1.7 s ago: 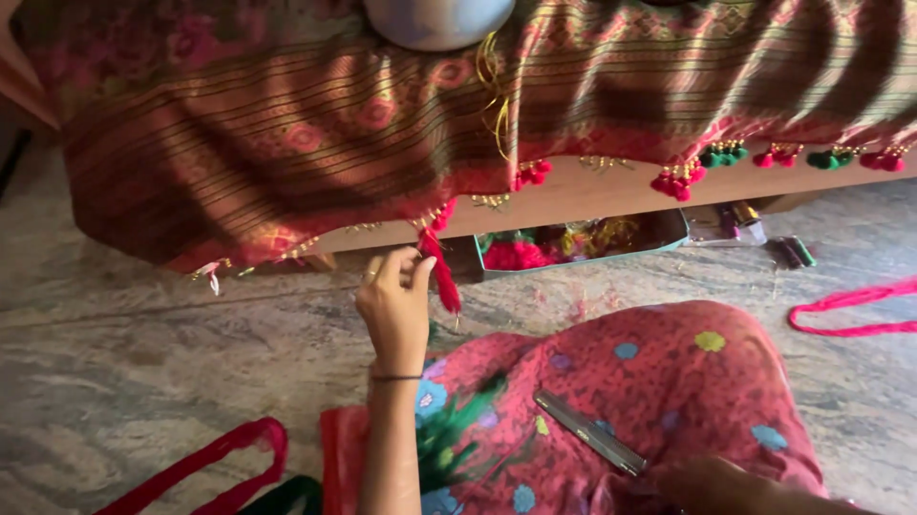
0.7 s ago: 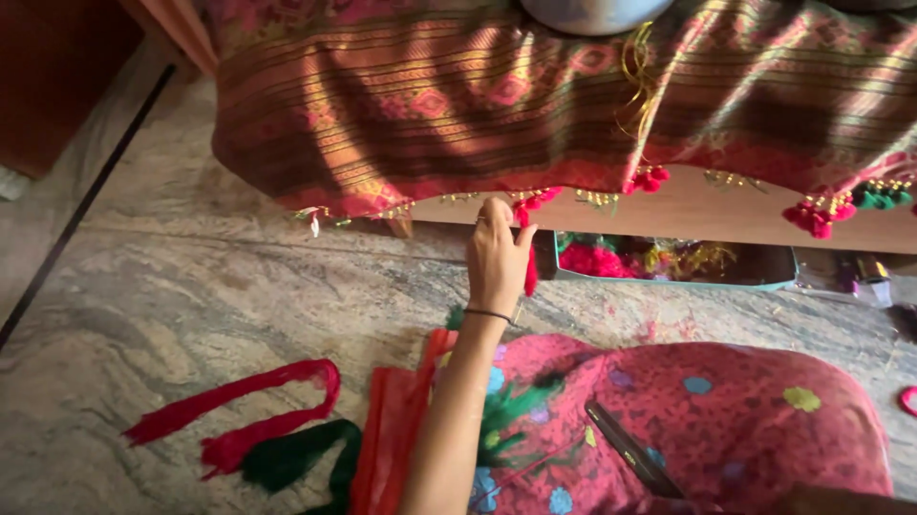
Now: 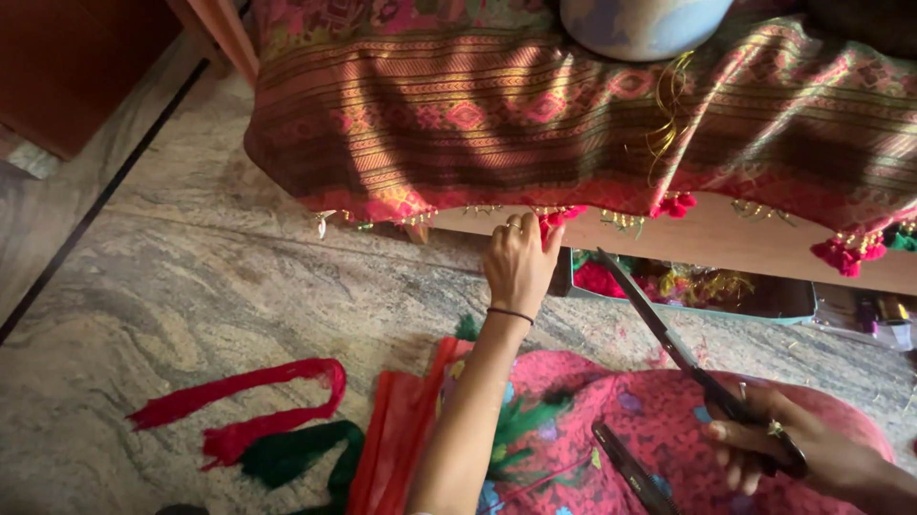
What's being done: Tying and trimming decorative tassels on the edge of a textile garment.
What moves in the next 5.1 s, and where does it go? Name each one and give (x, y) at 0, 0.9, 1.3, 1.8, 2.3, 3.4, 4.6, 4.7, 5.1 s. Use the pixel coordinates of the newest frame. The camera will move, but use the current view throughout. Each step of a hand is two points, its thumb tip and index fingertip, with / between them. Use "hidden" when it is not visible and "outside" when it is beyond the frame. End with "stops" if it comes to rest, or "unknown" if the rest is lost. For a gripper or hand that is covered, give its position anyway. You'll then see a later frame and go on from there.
black-handled scissors: (695, 372) (653, 389) (647, 375) (639, 370) (670, 378) (733, 326) (694, 308) (695, 309) (718, 348)
red silk thread bundle: (546, 236) (526, 294) (550, 300) (539, 310) (564, 246) (548, 302) (558, 311) (559, 318) (552, 319)
left hand: (558, 228)/(531, 228) (514, 271)/(526, 285) (522, 270)/(532, 290) (523, 269)/(529, 292) (539, 235)/(538, 224) (546, 274)/(561, 275) (556, 279)/(568, 285) (558, 278)/(568, 284) (548, 282)/(554, 282)
right hand: (713, 421)/(725, 430) (710, 441)/(699, 448) (705, 418)/(696, 436) (680, 420)/(674, 418) (706, 430)/(727, 450) (756, 388)/(761, 340) (719, 382)/(745, 339) (722, 382)/(747, 340) (761, 423)/(770, 404)

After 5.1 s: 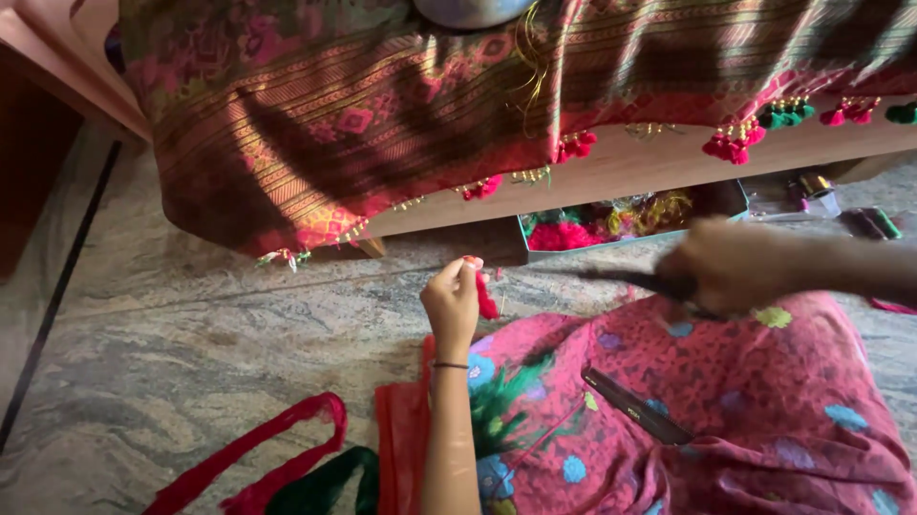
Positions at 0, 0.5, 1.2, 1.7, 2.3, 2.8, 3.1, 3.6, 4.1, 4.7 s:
black-handled scissors: (623, 276) (681, 371) (758, 498) (758, 498) hidden hidden hidden hidden hidden hidden
red silk thread bundle: (484, 295) (564, 283) (760, 356) (725, 352) (679, 319) (613, 354) (606, 350) (597, 356) (597, 361) (573, 343)
small red thread offcut: hidden hidden (607, 209) (568, 224) hidden hidden hidden hidden hidden hidden
left hand: (470, 263)/(478, 261) (547, 258)/(564, 253) (608, 214)/(612, 209) (586, 230)/(576, 228) (442, 214)/(448, 186) (456, 211)/(456, 212) (450, 215)/(451, 207) (446, 220)/(449, 219) (445, 214)/(451, 210) (452, 224)/(449, 212)
right hand: (667, 328)/(675, 310) (686, 414)/(679, 391) (823, 391)/(824, 373) (800, 389)/(804, 382) (697, 338)/(679, 333) (624, 379)/(615, 379) (605, 383)/(600, 383) (606, 388)/(602, 388) (606, 395)/(601, 396) (578, 373)/(573, 370)

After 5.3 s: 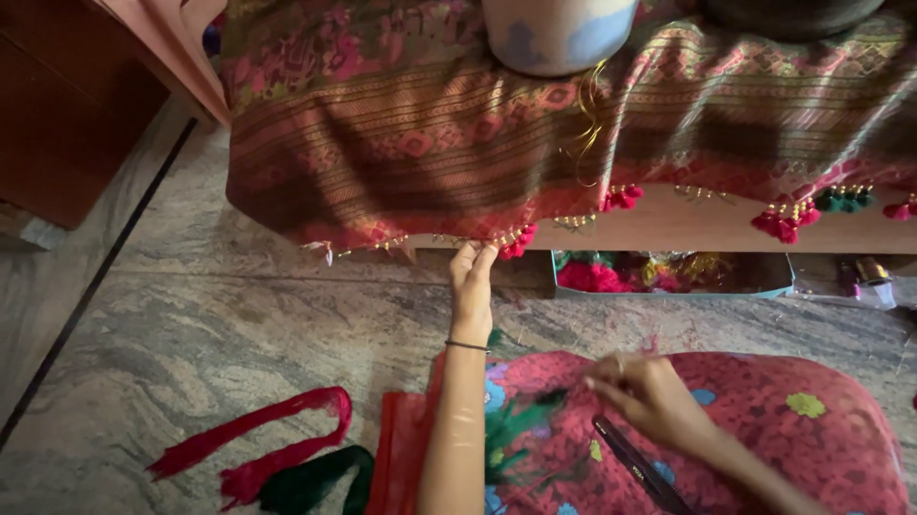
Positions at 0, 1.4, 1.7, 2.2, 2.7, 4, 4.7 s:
red silk thread bundle: (590, 383) (552, 333) (497, 292) (536, 326) (529, 313) (548, 326) (558, 342)
left hand: (492, 245)/(497, 244) (490, 268)/(491, 267) (487, 270)/(491, 268) (487, 271)/(491, 271) (489, 272)/(492, 272) (485, 270)/(490, 268) (484, 271)/(482, 269)
right hand: (592, 386)/(586, 372) (511, 275)/(500, 269) (513, 265)/(502, 257) (511, 265)/(499, 259) (513, 263)/(502, 257) (510, 264)/(511, 267) (502, 264)/(502, 262)

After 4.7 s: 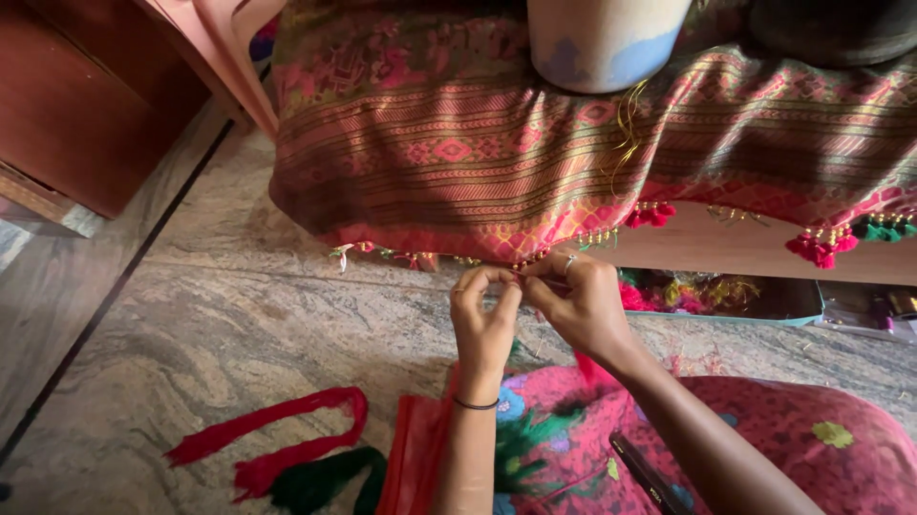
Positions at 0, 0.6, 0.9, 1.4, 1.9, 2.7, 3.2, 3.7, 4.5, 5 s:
red silk thread bundle: (585, 360) (533, 318) (541, 321) (540, 338) (553, 320) (534, 313) (529, 276) (535, 185) (544, 169) (587, 216)
left hand: (511, 284)/(509, 283) (525, 283)/(513, 272) (537, 290)/(547, 261) (540, 265)/(551, 256) (535, 267)/(553, 247) (524, 262)/(542, 264) (524, 257)/(547, 257) (529, 263)/(550, 270) (530, 274)/(551, 272) (531, 275)/(530, 252)
right hand: (531, 278)/(531, 277) (531, 278)/(527, 269) (543, 280)/(546, 268) (544, 248)/(535, 236) (551, 240)/(544, 233) (536, 233)/(522, 228) (528, 168)/(518, 169) (547, 9)/(532, 36) outside/(546, 12) (672, 70)/(665, 81)

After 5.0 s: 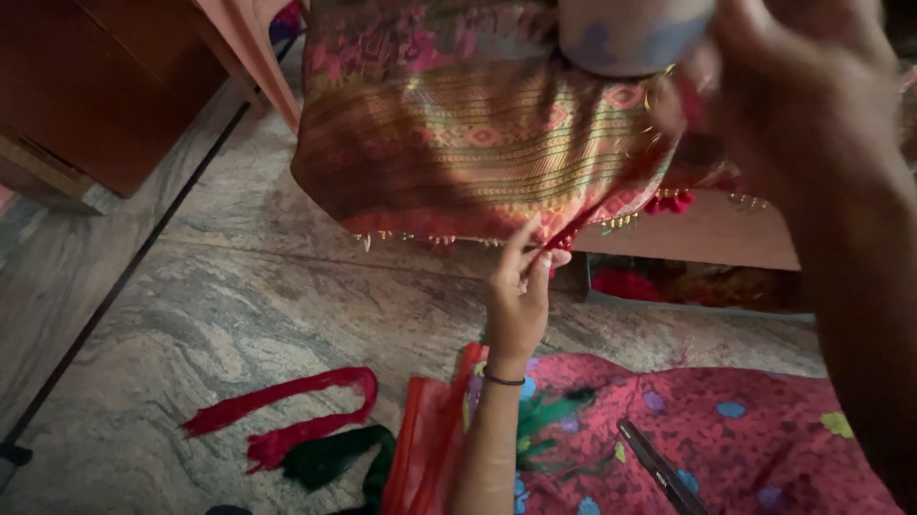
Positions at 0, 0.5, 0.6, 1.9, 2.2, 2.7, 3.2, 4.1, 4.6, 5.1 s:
red silk thread bundle: (609, 193) (563, 317) (557, 318) (562, 277) (576, 309) (564, 316) (548, 287) (557, 303) (557, 275) (551, 299)
left hand: (547, 253)/(546, 230) (542, 257)/(530, 267) (540, 259)/(527, 270) (543, 252)/(569, 251) (530, 249)/(550, 248) (540, 264)/(549, 252) (540, 269)/(554, 264) (549, 252)/(563, 246) (542, 243)/(560, 237) (541, 245)/(559, 239)
right hand: (711, 39)/(703, 51) (587, 411)/(579, 417) (567, 405)/(564, 409) (570, 272)/(552, 287) (591, 294)/(566, 311) (578, 337)/(569, 351) (573, 259)/(562, 258) (557, 267)/(542, 268) (571, 259)/(572, 248) (559, 266)/(569, 258)

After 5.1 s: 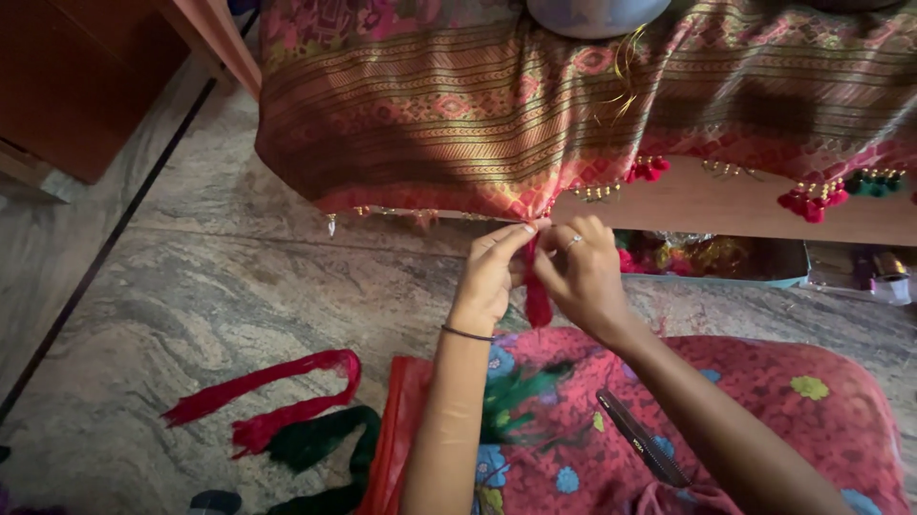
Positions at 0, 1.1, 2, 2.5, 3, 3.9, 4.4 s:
dark brown comb: (640, 436) (624, 233) (804, 364) (781, 425) (792, 410) (729, 283) (618, 242)
red silk thread bundle: (536, 286) (533, 272) (542, 266) (540, 262) (542, 269) (545, 269) (534, 281)
right hand: (543, 253)/(552, 244) (616, 250)/(574, 241) (778, 339)/(764, 354) (753, 423)/(734, 411) (774, 401)/(767, 412) (680, 292)/(656, 275) (596, 259)/(567, 247)

